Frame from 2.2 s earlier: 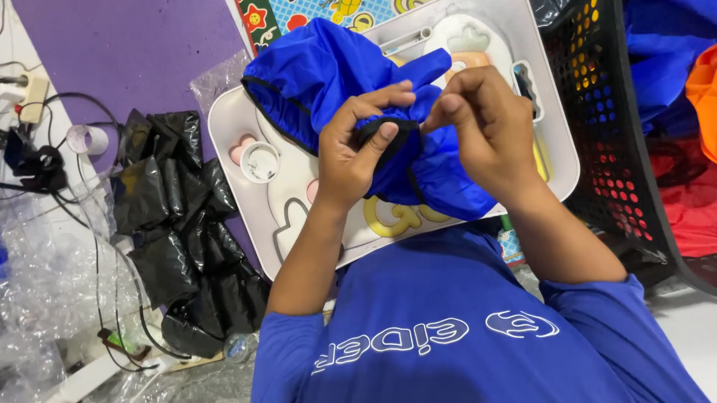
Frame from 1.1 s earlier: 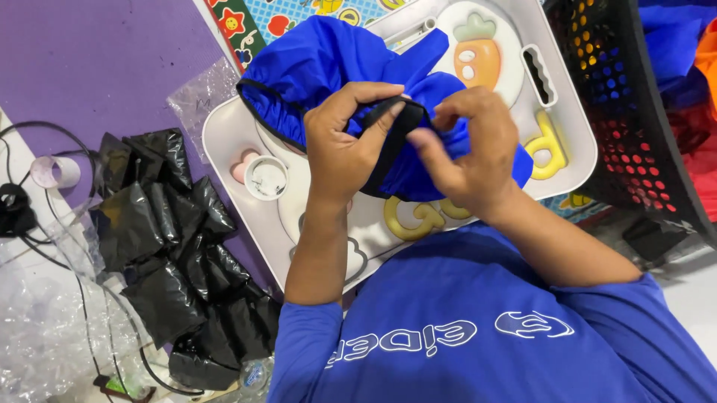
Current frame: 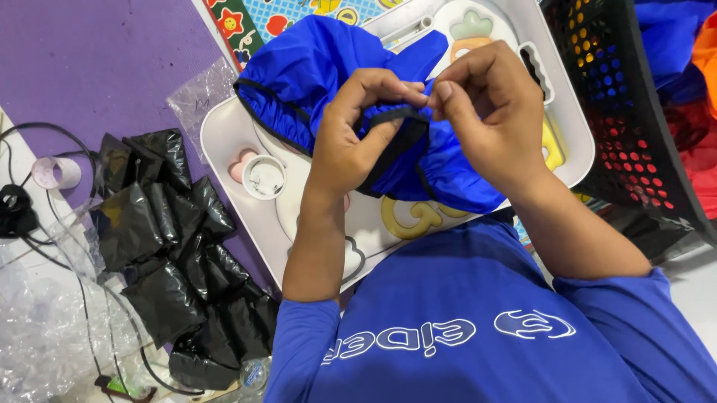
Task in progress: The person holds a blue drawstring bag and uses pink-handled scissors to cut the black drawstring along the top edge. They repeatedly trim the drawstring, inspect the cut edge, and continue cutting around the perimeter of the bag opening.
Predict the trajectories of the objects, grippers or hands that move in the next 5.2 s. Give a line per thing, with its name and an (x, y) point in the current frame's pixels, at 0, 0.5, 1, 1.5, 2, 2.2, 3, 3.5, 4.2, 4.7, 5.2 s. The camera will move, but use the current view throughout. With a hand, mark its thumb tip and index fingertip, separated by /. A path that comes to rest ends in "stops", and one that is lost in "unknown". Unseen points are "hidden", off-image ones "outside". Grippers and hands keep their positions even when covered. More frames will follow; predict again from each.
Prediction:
blue fabric bag with black trim: (370, 112) (396, 105) (408, 98) (429, 94) (435, 89) (427, 87) (386, 87) (362, 101) (348, 111) (339, 120) (329, 124)
left hand: (396, 119)/(404, 94) (418, 112)/(416, 89) (401, 101)/(425, 96) (420, 84)/(425, 71) (413, 92)/(417, 91) (401, 101)/(406, 96) (353, 93)/(368, 80) (343, 100)/(357, 91) (314, 111)/(339, 95) (314, 103)/(325, 96) (301, 93)/(310, 87)
right hand: (443, 78)/(448, 86) (569, 49)/(569, 46) (577, 163)/(575, 151) (519, 201)/(533, 190) (522, 197)/(534, 188) (526, 186)/(536, 177) (538, 196)/(537, 186) (552, 208)/(546, 197) (556, 208)/(544, 195) (565, 218)/(550, 202) (574, 208)/(605, 222)

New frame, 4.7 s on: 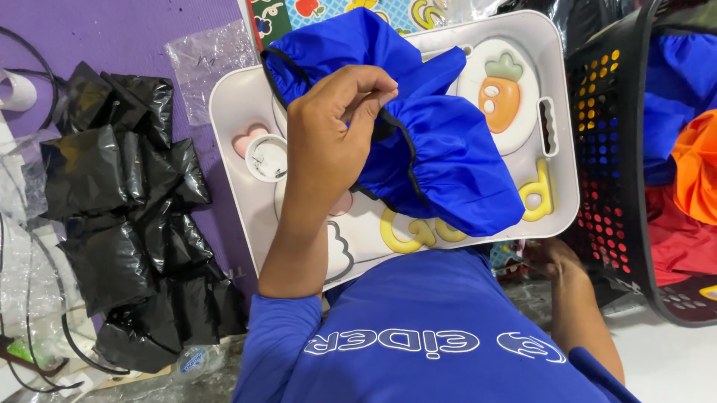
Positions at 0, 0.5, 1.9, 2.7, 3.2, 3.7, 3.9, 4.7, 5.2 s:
pink-handled scissors: hidden hidden (449, 155) (446, 155) (441, 156) (437, 153) stops
left hand: (375, 96)/(393, 92) (367, 82)/(382, 79) (380, 82)/(381, 73) (387, 85)/(386, 76) (386, 85)/(385, 76) (382, 81)/(381, 73) (382, 81)/(380, 73) (383, 85)/(384, 76) (396, 89)/(395, 79)
right hand: (531, 261)/(521, 244) (545, 254)/(568, 272) (473, 203)/(483, 190) (475, 195)/(481, 196) (465, 194)/(471, 197) (438, 187)/(464, 185) (440, 184)/(464, 187) (441, 177)/(465, 184) (449, 188)/(460, 174)

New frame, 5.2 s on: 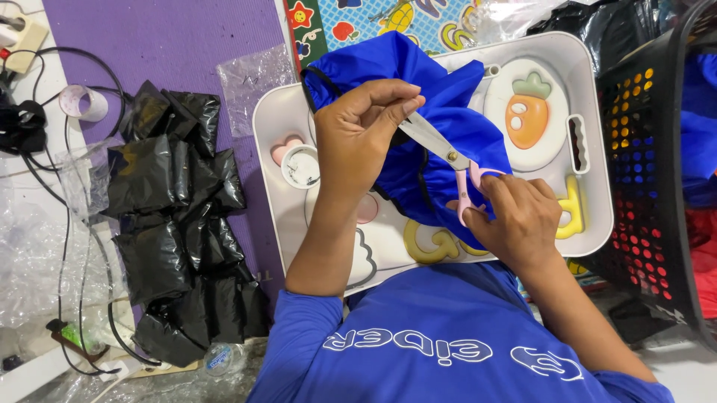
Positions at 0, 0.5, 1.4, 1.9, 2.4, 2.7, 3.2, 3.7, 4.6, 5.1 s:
blue fabric bag with black trim: (417, 137) (416, 136) (418, 132) (427, 131) (436, 134) (434, 137) (416, 143) (417, 150) (400, 150) (395, 145)
pink-handled scissors: (457, 160) (459, 159) (495, 91) (527, 78) (542, 70) (547, 85) (512, 154) (487, 173) (485, 168) (480, 173)
left hand: (420, 99)/(419, 90) (419, 97)/(419, 88) (377, 86)/(380, 79) (453, 136)/(466, 116) (465, 131)/(467, 128) (446, 109)/(458, 109) (433, 109)/(433, 122) (434, 127)/(441, 133) (436, 130)/(442, 140) (441, 126)/(446, 139)
right hand: (472, 198)/(482, 184) (481, 195)/(483, 188) (439, 130)/(444, 129) (468, 128)/(484, 128) (481, 123)/(495, 118) (492, 147)/(512, 122) (500, 223)/(514, 192) (485, 236)/(503, 200) (482, 218)/(494, 197) (467, 221)/(484, 199)

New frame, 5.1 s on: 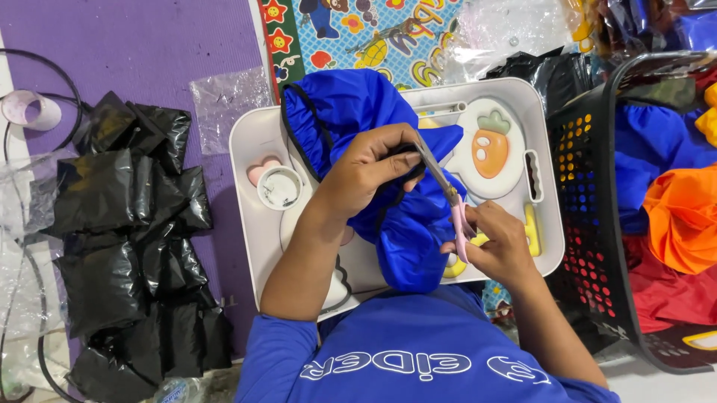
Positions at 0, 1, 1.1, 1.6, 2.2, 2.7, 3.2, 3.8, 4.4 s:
blue fabric bag with black trim: (381, 170) (382, 168) (389, 168) (407, 169) (421, 154) (421, 150) (433, 161) (464, 188) (467, 194)
pink-handled scissors: (453, 198) (526, 151) (547, 138) (542, 109) (535, 109) (526, 120) (527, 142) (503, 213) (496, 214)
left hand: (423, 155)/(428, 167) (432, 145)/(435, 143) (434, 144)/(438, 142) (424, 151)/(436, 140) (437, 142)/(444, 136) (447, 146)/(436, 137) (459, 146)/(435, 131) (484, 184)/(474, 152) (485, 200)/(485, 158)
right hand: (441, 243)/(457, 223) (461, 202)/(485, 187) (449, 187)/(484, 171) (481, 158)/(499, 149) (476, 157)/(492, 150) (467, 156)/(481, 155) (478, 197)/(495, 181) (502, 276)/(519, 249) (492, 264)/(530, 253)

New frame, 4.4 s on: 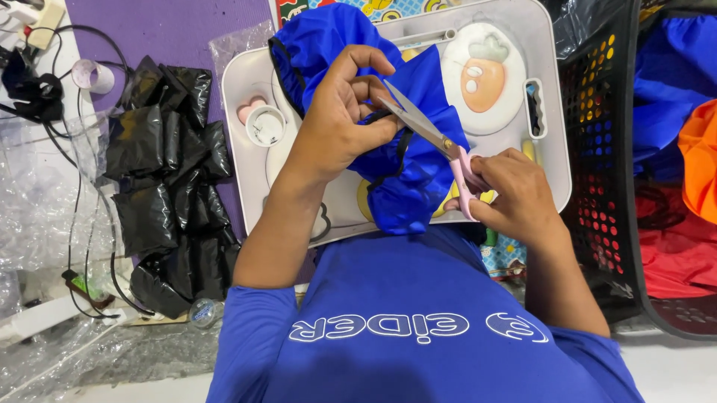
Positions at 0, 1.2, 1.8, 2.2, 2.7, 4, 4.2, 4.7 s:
blue fabric bag with black trim: (379, 114) (364, 117) (363, 122) (362, 123) (369, 118) (364, 124) stops
pink-handled scissors: (450, 149) (446, 153) (446, 156) (446, 156) (509, 85) (463, 68) stops
left hand: (402, 122)/(390, 74) (394, 136)/(384, 73) (399, 139)/(384, 74) (400, 137)/(383, 74) (412, 131)/(412, 124) (398, 151)/(403, 124) (389, 138)/(400, 128) (398, 135)/(402, 117)
right hand: (444, 200)/(485, 190) (441, 210)/(482, 194) (442, 221)/(476, 196) (439, 209)/(474, 197) (427, 137)/(458, 124) (418, 126)/(439, 113) (419, 126)/(437, 111) (420, 124)/(432, 109)

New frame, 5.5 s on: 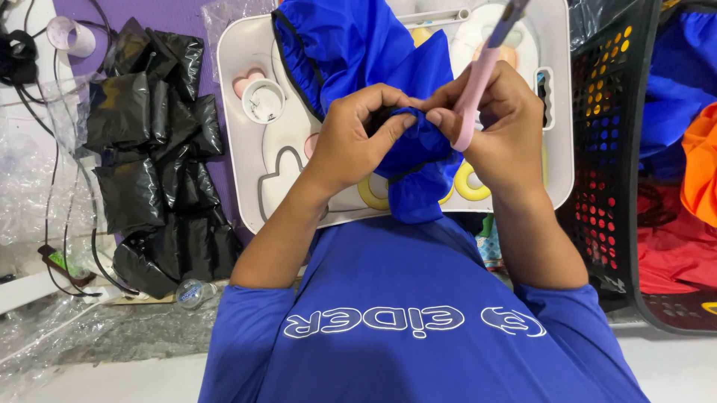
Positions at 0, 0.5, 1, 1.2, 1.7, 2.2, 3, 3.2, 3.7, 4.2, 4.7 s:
pink-handled scissors: (488, 54) (526, 54) (478, 152) (471, 159) (457, 157) (455, 156) (460, 161) (479, 148) (507, 93) (494, 93) (482, 117)
left hand: (412, 116)/(419, 105) (405, 118)/(411, 113) (392, 108)/(405, 92) (392, 107)/(405, 92) (396, 118)/(410, 103) (396, 121)/(412, 105) (399, 122)/(411, 110) (406, 120)/(421, 104) (422, 151)/(423, 137) (425, 145)/(427, 140) (412, 137)/(409, 136)
right hand: (426, 112)/(454, 103) (455, 101)/(482, 92) (465, 223)/(478, 186) (463, 229)/(478, 194) (452, 221)/(469, 194) (456, 219)/(469, 193) (456, 227)/(469, 192) (456, 202)/(469, 174) (432, 149)/(456, 134) (433, 143)/(453, 131) (437, 179)/(465, 149)

